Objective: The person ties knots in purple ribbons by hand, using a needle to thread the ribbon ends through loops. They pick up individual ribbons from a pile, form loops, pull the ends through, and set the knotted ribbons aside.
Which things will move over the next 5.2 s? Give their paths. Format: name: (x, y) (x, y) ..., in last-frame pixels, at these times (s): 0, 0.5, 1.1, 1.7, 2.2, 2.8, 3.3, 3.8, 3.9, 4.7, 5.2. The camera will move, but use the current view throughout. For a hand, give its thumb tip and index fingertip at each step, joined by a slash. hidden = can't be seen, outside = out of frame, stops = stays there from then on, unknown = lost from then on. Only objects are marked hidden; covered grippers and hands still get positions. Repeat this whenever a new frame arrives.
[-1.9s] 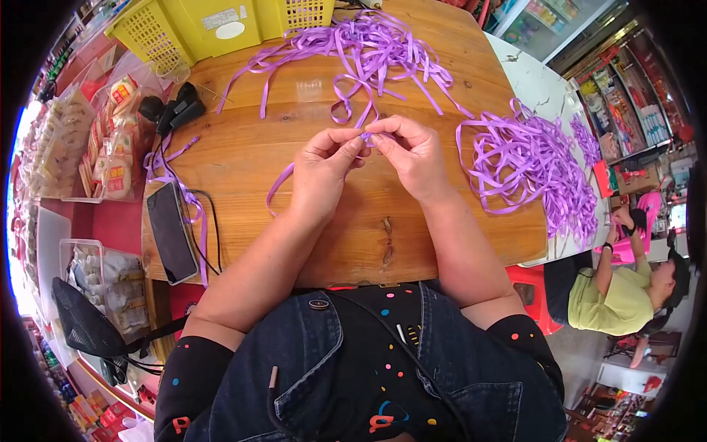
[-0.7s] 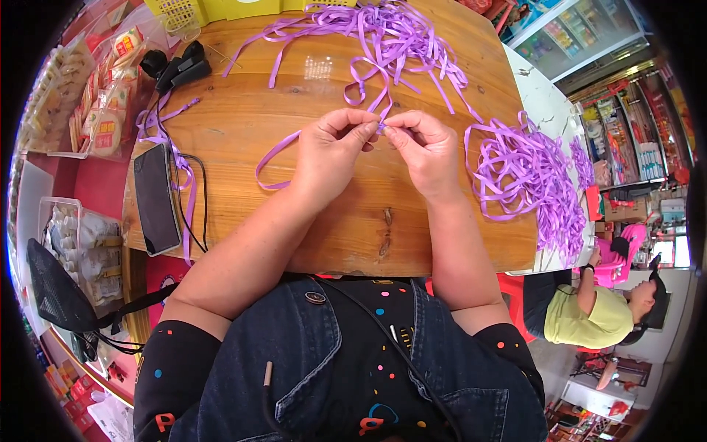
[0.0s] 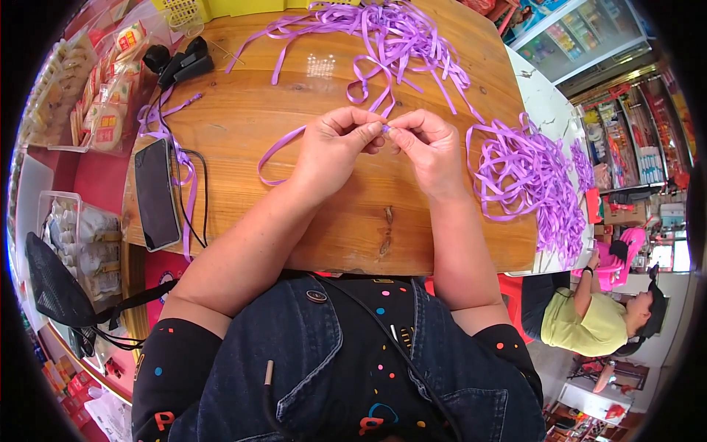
right hand: (393, 132)/(391, 130) (388, 131)/(387, 127) (388, 129)/(386, 125) (389, 124)/(387, 122) (391, 120)/(390, 114) (390, 124)/(388, 118) (388, 128)/(384, 121) (390, 127)/(384, 118) (391, 127)/(384, 119) (393, 126)/(387, 119) (389, 128)/(383, 123)

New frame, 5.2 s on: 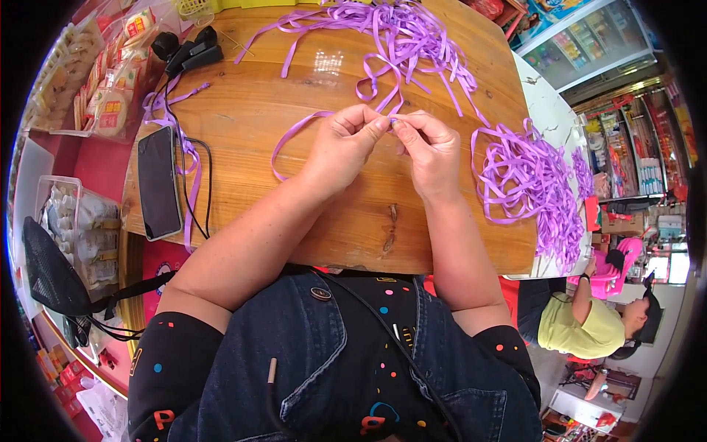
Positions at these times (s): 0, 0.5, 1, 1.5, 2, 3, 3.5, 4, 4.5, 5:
purple ribbon: (309, 118) (306, 118) (306, 121) (526, 103) (514, 123) (514, 123) (514, 123) (514, 123) hidden hidden
purple ribbon: (373, 77) (373, 77) (373, 77) (373, 77) (371, 81) (399, 102) (387, 102) (386, 107) (402, 91) (386, 86)
left hand: (386, 117)/(389, 128) (387, 125)/(391, 134) (382, 109)/(387, 127) (359, 96)/(360, 90) (363, 104)/(369, 101) (391, 116)/(387, 108) (376, 109)/(382, 109) (377, 105)/(385, 123) (324, 77)/(336, 99) (276, 65)/(286, 82)
right hand: (398, 125)/(392, 121) (399, 129)/(392, 127) (395, 123)/(388, 117) (546, 133)/(562, 136) (380, 112)/(379, 96) (413, 91)/(409, 91) (394, 102)/(387, 99) (414, 94)/(408, 93) (506, 102)/(502, 101) (526, 122)/(524, 119)

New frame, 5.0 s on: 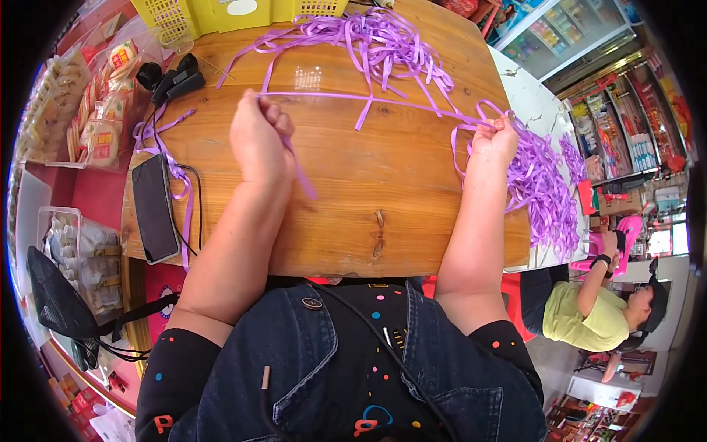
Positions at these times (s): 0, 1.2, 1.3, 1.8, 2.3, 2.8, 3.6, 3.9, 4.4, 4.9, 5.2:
purple ribbon: (359, 97) (346, 123) (356, 128) (360, 141) (352, 140) (359, 140) (362, 146) stops
left hand: (253, 89)/(264, 104) (335, 108)/(349, 113) (347, 117)/(359, 126) (355, 128)/(360, 139) (355, 121)/(355, 130) (356, 122)/(356, 130) (363, 132)/(364, 135) (365, 135)/(366, 137) (358, 126)/(359, 133) stops
right hand: (506, 115)/(503, 112) (366, 127)/(357, 120) (376, 117)/(364, 108) (366, 131)/(360, 126) (407, 174)/(399, 202) (381, 126)/(375, 114) (373, 129)/(378, 143) (373, 127)/(381, 151) (377, 121)/(370, 125) (370, 129)/(372, 133) (370, 127)/(372, 139)

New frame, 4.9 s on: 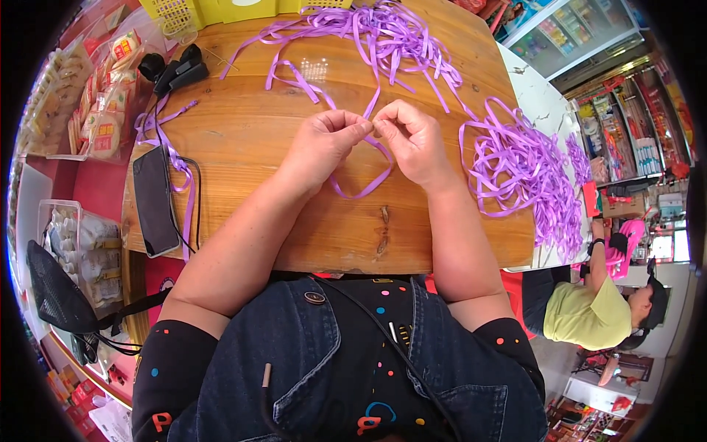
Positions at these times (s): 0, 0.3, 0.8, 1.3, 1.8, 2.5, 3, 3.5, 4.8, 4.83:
purple ribbon: (370, 139) (369, 139) (366, 137) (367, 138) (370, 140) (362, 133) (355, 131) (353, 124) (360, 132) (360, 132)
left hand: (368, 123)/(370, 129) (367, 123)/(369, 130) (363, 119)/(362, 128) (363, 124)/(362, 130) (368, 126)/(368, 131) (362, 118)/(367, 115) (360, 133)/(359, 129) (359, 125)/(359, 123) stops

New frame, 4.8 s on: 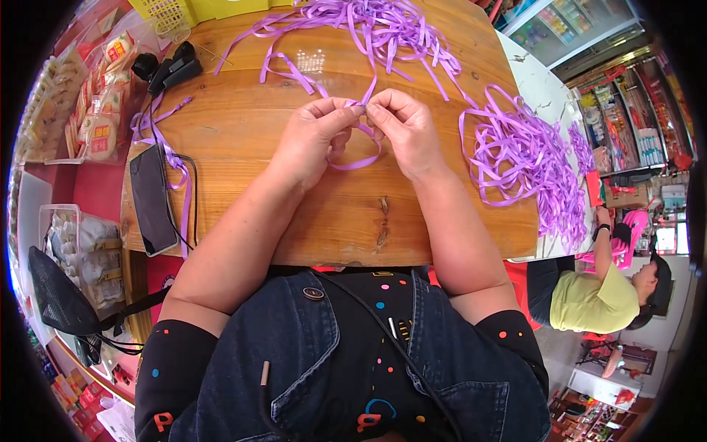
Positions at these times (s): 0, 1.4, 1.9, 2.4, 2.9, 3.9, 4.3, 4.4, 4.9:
purple ribbon: (357, 122) (358, 123) (358, 123) (357, 123) (356, 121) (328, 109) (317, 90) (324, 90) (318, 86)
left hand: (357, 106)/(360, 111) (358, 106)/(363, 111) (355, 109)/(357, 114) (356, 108)/(357, 112) (357, 112)/(360, 120) (324, 89)/(328, 73) (296, 90)/(281, 60) (308, 92)/(300, 66) (350, 107)/(354, 102)
right hand: (372, 106)/(366, 112) (378, 108)/(378, 105) (373, 110)/(373, 108) (380, 109)/(379, 102) (375, 113)/(371, 109) (456, 81)/(460, 66) (365, 111)/(361, 101) (358, 108)/(356, 97) (362, 106)/(362, 105)

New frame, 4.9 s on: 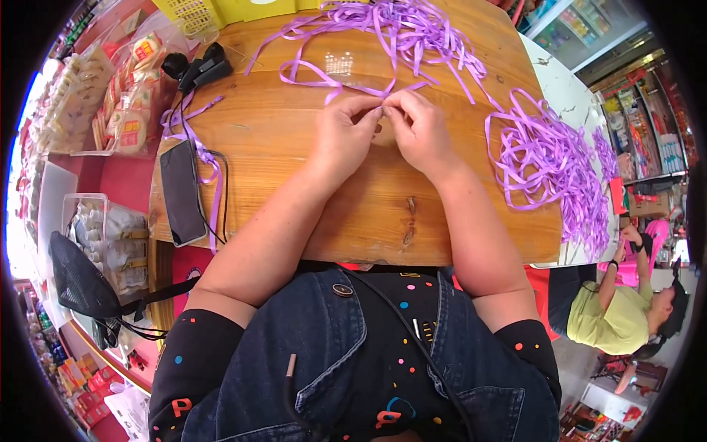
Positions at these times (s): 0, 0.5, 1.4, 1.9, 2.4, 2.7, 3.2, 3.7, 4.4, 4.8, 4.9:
left hand: (377, 108)/(380, 103) (374, 105)/(376, 108) (373, 105)/(378, 111) (377, 112)/(377, 116) (375, 113)/(373, 116) (378, 112)/(375, 116) stops

